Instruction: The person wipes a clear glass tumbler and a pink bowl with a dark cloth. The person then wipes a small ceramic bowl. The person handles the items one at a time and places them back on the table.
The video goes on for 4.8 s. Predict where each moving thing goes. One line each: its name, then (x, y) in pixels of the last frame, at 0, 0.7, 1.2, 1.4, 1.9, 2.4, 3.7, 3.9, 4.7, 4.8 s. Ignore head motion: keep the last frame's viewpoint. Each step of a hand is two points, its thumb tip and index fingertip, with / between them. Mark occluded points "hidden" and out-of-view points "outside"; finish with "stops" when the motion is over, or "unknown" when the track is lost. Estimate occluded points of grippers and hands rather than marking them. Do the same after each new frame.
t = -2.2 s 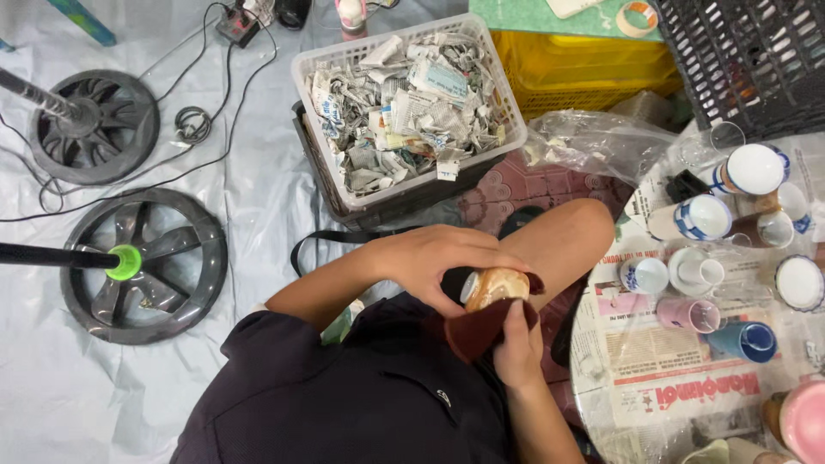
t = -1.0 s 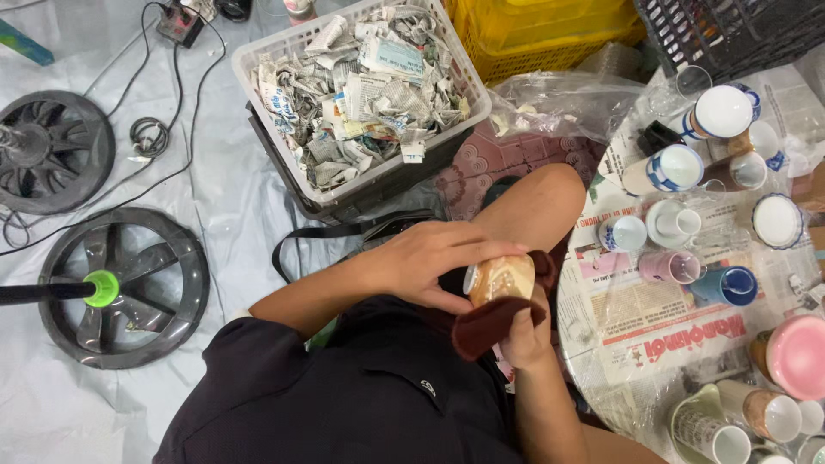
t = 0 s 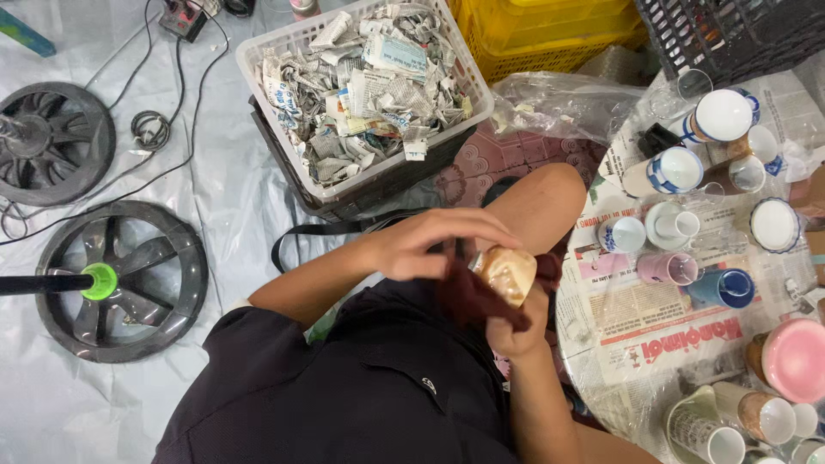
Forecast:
small tan ceramic bowl: (505, 273) (487, 294) (524, 281) (545, 298) (520, 305) (523, 293) (525, 308) (517, 298) (512, 308) (517, 312)
dark maroon cloth: (480, 300) (468, 323) (488, 310) (510, 327) (483, 333) (497, 328) (491, 338) (481, 327) (489, 344) (492, 350)
left hand: (454, 279)/(507, 247) (471, 296)/(489, 285) (488, 309)/(541, 263) (495, 297)/(540, 262) (494, 315)/(527, 279) (489, 321)/(546, 267) (491, 311)/(535, 273) (498, 308)/(522, 274) (488, 344)/(553, 290) (488, 330)/(538, 289)
right hand: (498, 315)/(484, 282) (449, 340)/(467, 296) (505, 314)/(496, 285) (542, 343)/(527, 277) (484, 345)/(494, 304) (528, 327)/(505, 309) (517, 355)/(516, 289) (505, 331)/(497, 293) (534, 338)/(514, 309) (541, 339)/(517, 314)

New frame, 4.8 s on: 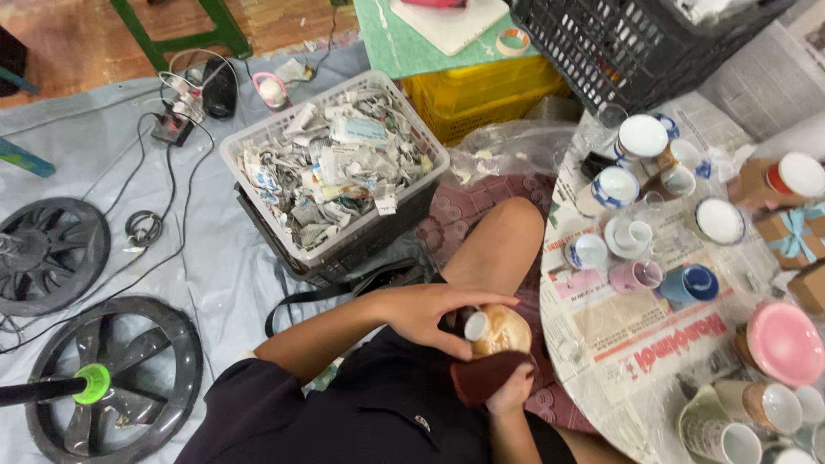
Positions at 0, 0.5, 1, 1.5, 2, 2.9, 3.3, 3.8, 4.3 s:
small tan ceramic bowl: (499, 333) (503, 326) (501, 332) (504, 338) (503, 333) (521, 310) (521, 297) (500, 300) (505, 300)
dark maroon cloth: (486, 376) (476, 362) (468, 356) (480, 377) (472, 362) (491, 334) (576, 310) (516, 312) (521, 316)
left hand: (468, 350)/(509, 305) (484, 351)/(518, 307) (469, 324)/(502, 305) (474, 362)/(522, 313) (476, 329)/(504, 301) (510, 320)/(535, 302) (507, 272)/(532, 287) (494, 273)/(520, 291) (492, 302)/(523, 286)
right hand: (529, 356)/(504, 336) (506, 358)/(491, 334) (482, 371)/(483, 340) (509, 368)/(491, 333) (486, 375)/(487, 336) (519, 333)/(519, 322) (540, 332)/(555, 308) (494, 342)/(496, 319) (501, 333)/(504, 323)

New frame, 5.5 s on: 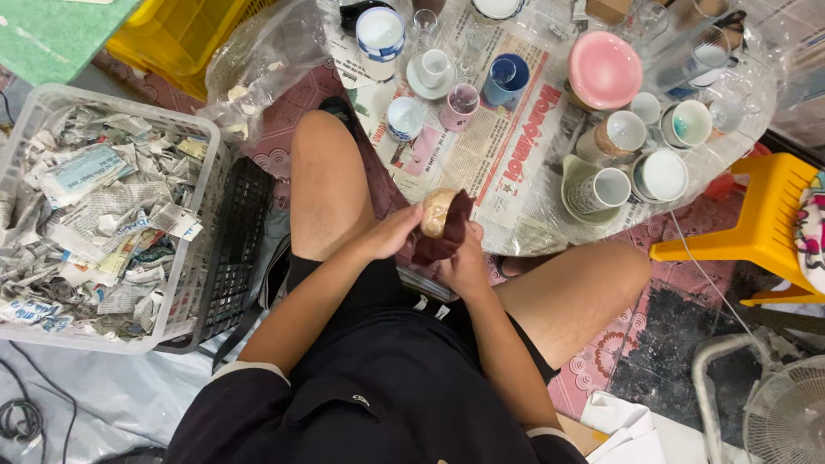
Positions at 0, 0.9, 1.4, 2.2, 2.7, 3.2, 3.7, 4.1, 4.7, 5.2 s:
small tan ceramic bowl: (438, 213) (435, 213) (431, 211) (431, 220) (430, 221) (428, 223) (421, 233) (422, 235) (424, 238) (434, 232)
dark maroon cloth: (447, 232) (442, 233) (444, 232) (441, 242) (438, 242) (444, 227) (437, 227) (431, 223) (436, 217) (452, 237)
left hand: (417, 205)/(440, 219) (421, 200)/(439, 208) (417, 206)/(432, 203) (419, 208)/(436, 216) (426, 217)/(437, 213) (423, 222)/(435, 224) (420, 242)/(432, 235) (423, 260)/(437, 213) (412, 241)/(436, 220) (431, 228)/(452, 229)
right hand: (439, 248)/(436, 232) (440, 246)/(437, 234) (439, 246)/(438, 229) (440, 255)/(437, 240) (434, 253)/(430, 237) (418, 259)/(425, 237) (415, 263)/(430, 222) (418, 263)/(430, 202) (442, 280)/(446, 237) (437, 275)/(441, 254)

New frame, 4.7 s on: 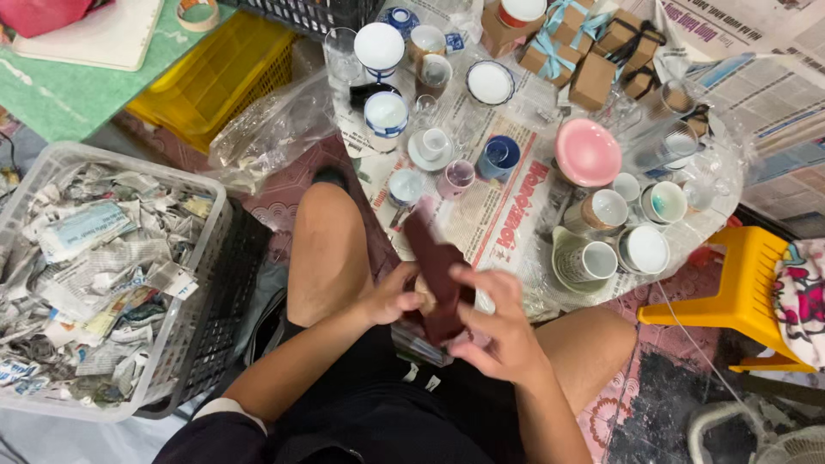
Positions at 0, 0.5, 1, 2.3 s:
small tan ceramic bowl: (423, 291) (432, 286) (456, 278) (563, 206)
dark maroon cloth: (438, 277) (449, 292) (462, 297) (542, 310)
left hand: (412, 295)/(433, 273) (429, 282)/(449, 282) (453, 299)/(469, 267) (559, 237)/(562, 182)
right hand: (443, 338)/(448, 296) (435, 329)/(440, 309) (448, 310)/(440, 293) (587, 313)/(547, 285)

